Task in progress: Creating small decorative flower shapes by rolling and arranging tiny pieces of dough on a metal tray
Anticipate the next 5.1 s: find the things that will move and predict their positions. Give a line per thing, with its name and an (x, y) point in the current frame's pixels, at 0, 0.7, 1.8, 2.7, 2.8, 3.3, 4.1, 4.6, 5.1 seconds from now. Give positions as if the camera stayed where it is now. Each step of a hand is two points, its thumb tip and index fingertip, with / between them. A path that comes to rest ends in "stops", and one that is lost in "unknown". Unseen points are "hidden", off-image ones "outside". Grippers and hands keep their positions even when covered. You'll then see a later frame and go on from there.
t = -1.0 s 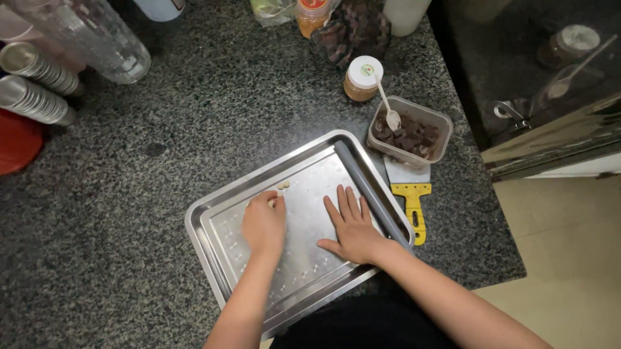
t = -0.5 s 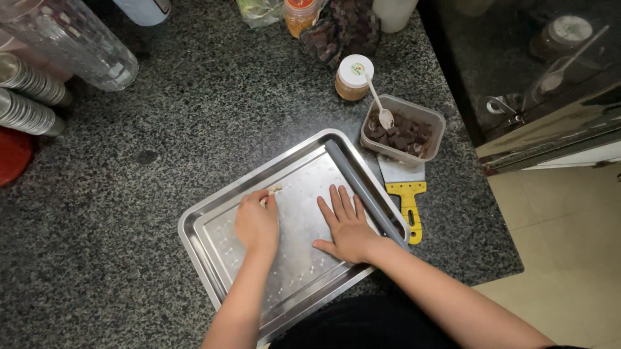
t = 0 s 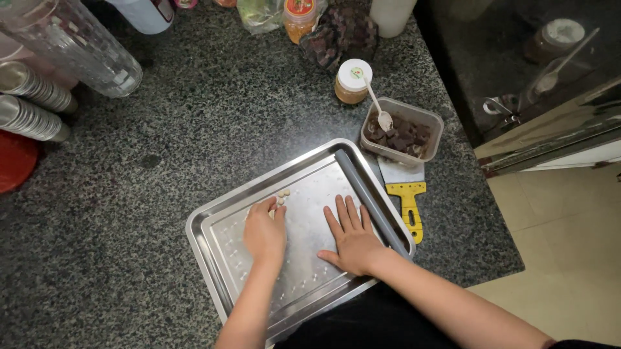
large lump of pale dough: hidden hidden (282, 269) (287, 291) (293, 291) (297, 270) (287, 284) (267, 265) (270, 269)
left hand: (282, 208)/(275, 201) (276, 204)/(276, 199) (243, 235)/(274, 220) (258, 255)/(283, 227) (276, 252)/(317, 277) (305, 265)/(309, 278) (285, 234)/(307, 234) (286, 240)/(299, 240) (290, 243)/(294, 239)
right hand: (317, 254)/(327, 210) (291, 198)/(291, 195) (293, 256)/(283, 237) (284, 276)/(282, 278) (289, 266)/(289, 267) (299, 246)/(299, 251) (299, 244)/(294, 217) (295, 246)/(287, 230) (300, 242)/(290, 228)

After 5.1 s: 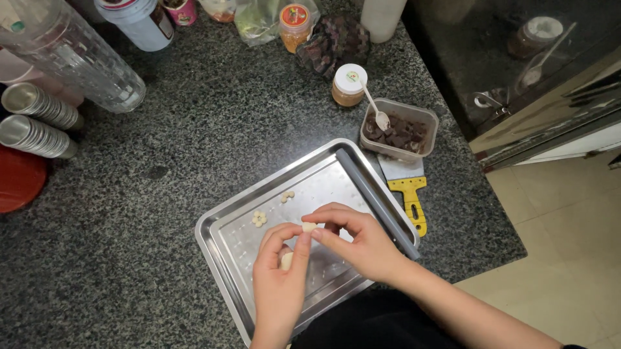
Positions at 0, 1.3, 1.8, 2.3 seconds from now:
large lump of pale dough: (287, 262) (296, 290) (288, 282) (300, 292)
small piece of pale dough: (310, 227) (302, 244) (304, 235) (306, 243)
left hand: (305, 236)/(308, 232) (295, 234)/(309, 257) (299, 237)/(306, 245) (298, 237)/(310, 258)
right hand: (315, 234)/(304, 222) (308, 248)/(307, 247) (307, 242)/(306, 241) (310, 249)/(305, 247)

